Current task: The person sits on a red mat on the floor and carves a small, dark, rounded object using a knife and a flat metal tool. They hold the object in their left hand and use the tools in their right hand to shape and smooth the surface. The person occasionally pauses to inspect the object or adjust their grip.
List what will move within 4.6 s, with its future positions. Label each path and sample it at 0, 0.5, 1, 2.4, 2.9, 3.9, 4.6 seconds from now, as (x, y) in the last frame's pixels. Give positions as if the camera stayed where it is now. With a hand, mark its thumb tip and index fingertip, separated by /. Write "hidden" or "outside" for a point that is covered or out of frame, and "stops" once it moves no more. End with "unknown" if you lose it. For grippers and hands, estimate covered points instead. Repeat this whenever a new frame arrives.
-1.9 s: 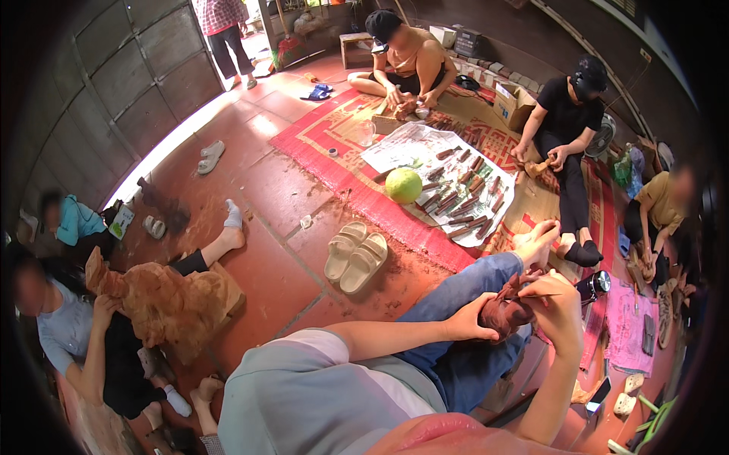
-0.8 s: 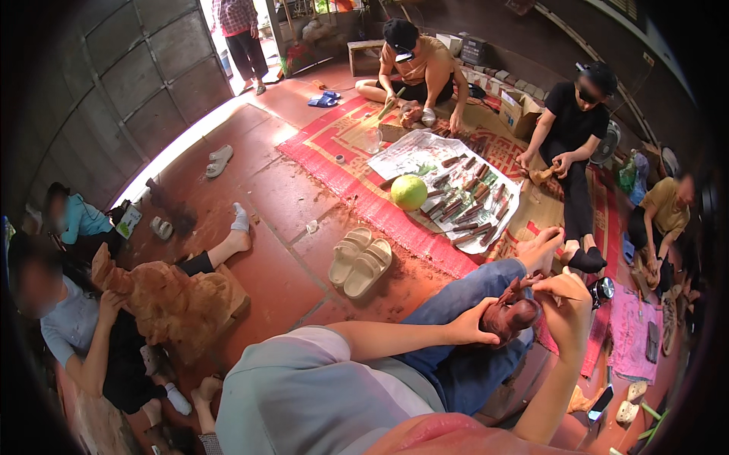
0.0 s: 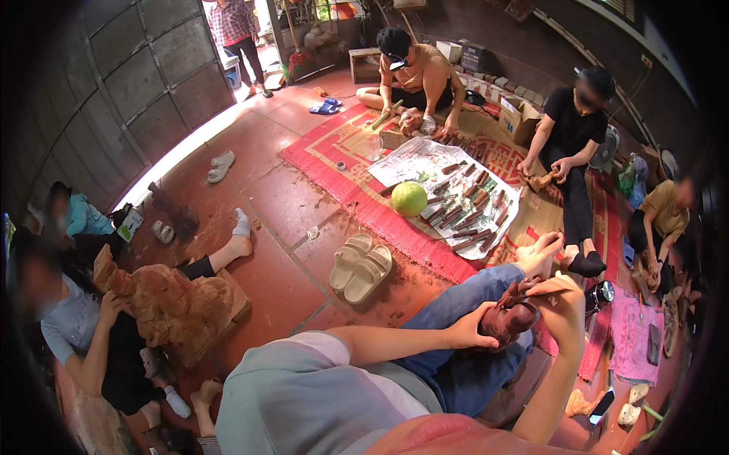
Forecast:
flat metal carving knife: (549, 293) (549, 296) (566, 293) (564, 294) (546, 285) (543, 292) (546, 293)
left hand: (495, 347)/(501, 307) (496, 346)/(500, 306) (497, 347)/(502, 307) (493, 352)/(498, 307) (490, 352)/(494, 307) (512, 339)/(514, 294) (510, 338)/(512, 296)

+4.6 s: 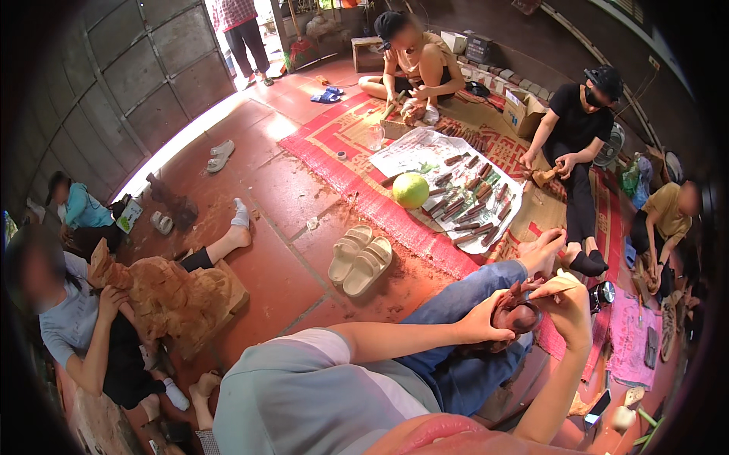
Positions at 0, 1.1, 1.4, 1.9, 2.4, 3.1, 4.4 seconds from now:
flat metal carving knife: (549, 296) (572, 288) (552, 291) (557, 301) (607, 295) (564, 294) (581, 319)
left hand: (511, 338)/(514, 294) (507, 340)/(511, 294) (507, 340)/(510, 294) (508, 340)/(511, 295) (506, 341)/(511, 295) (509, 338)/(513, 294) (494, 286)/(510, 303)
right hand: (539, 303)/(541, 296) (549, 292)/(549, 284) (540, 295)/(543, 289) (545, 305)/(548, 297) (568, 295)/(572, 288) (551, 299)/(556, 288) (556, 315)/(561, 309)

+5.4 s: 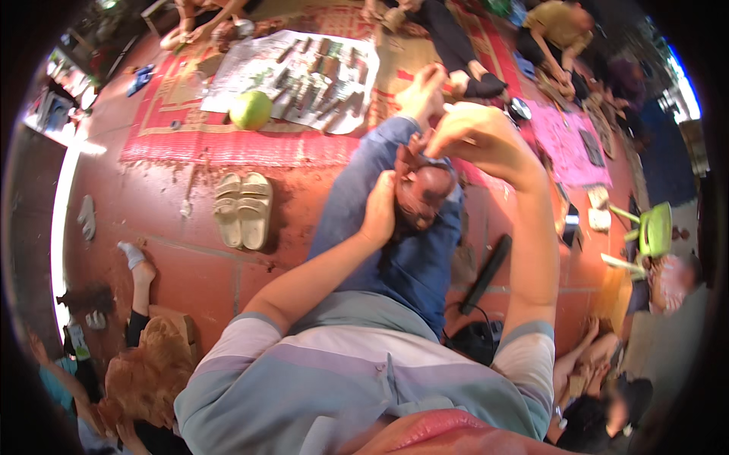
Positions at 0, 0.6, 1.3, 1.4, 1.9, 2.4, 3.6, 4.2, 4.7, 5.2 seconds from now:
dark reddish wooden figurine: (421, 188) (422, 194) (411, 189) (413, 188) (413, 188) (413, 188) (408, 190) (396, 191) (399, 195) (402, 199)
flat metal carving knife: (469, 143) (537, 149) (463, 196) (465, 199) (471, 205) (472, 208) (454, 199) (456, 201) (452, 190) (448, 185)
left hand: (386, 175)/(406, 177) (400, 175)/(410, 168) (381, 200)/(383, 184) (380, 223)/(381, 196) (332, 252)/(325, 222) (314, 268)/(298, 256) (392, 202)/(371, 159) (350, 165)/(364, 159) (416, 171)/(419, 163) (479, 165)/(479, 153)
right hand: (444, 152)/(443, 146) (525, 146)/(529, 145) (468, 201)/(471, 197) (469, 201)/(470, 196) (465, 198)/(468, 194) (465, 197)/(467, 194) (456, 198)/(454, 191) (459, 200)/(453, 191) (458, 187)/(447, 177) (451, 181)/(442, 171)

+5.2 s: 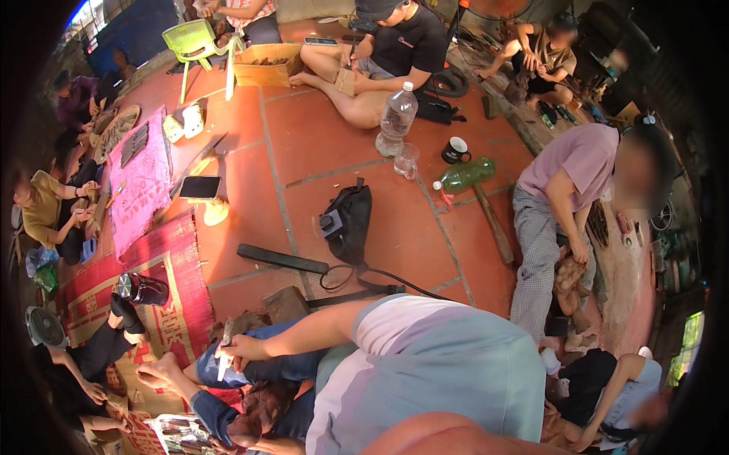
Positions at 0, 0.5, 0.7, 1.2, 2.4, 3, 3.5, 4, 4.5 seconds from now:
dark reddish wooden figurine: (262, 409) (257, 407) (255, 416) (249, 410) (245, 405) (247, 406) (244, 396) (242, 395) (244, 401)
flat metal carving knife: (224, 348) (218, 319) (223, 322) (221, 325) (189, 383) (185, 377) (195, 361) (194, 363) (194, 383)
left hand: (196, 355)/(185, 349) (253, 423)/(246, 416) (247, 434)/(234, 425) (215, 408)/(213, 395) (214, 406)/(212, 396) (215, 404)/(214, 398) (209, 397)/(209, 386) (209, 395)/(210, 384) (214, 399)/(212, 390)
right hand: (220, 350)/(216, 357) (225, 337)/(215, 327) (218, 323)/(215, 327) (217, 325)/(213, 329) (203, 407)/(199, 409) (199, 404)/(194, 403) (201, 386)/(197, 388) (201, 391)/(197, 392) (199, 407)/(195, 407)

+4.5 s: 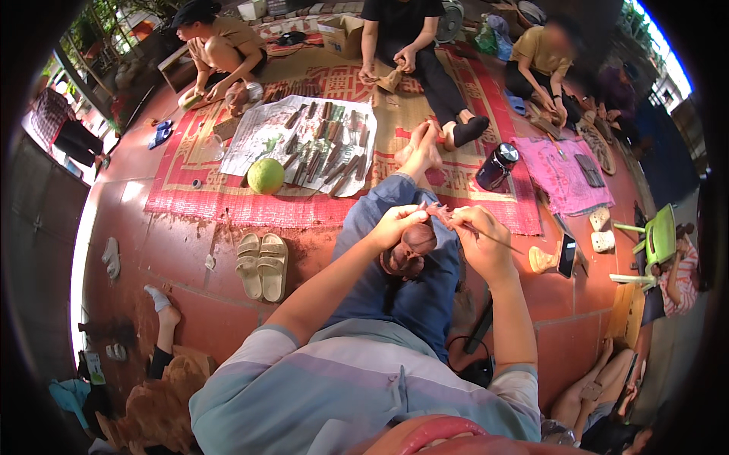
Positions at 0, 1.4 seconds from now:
flat metal carving knife: (487, 235) (497, 207)

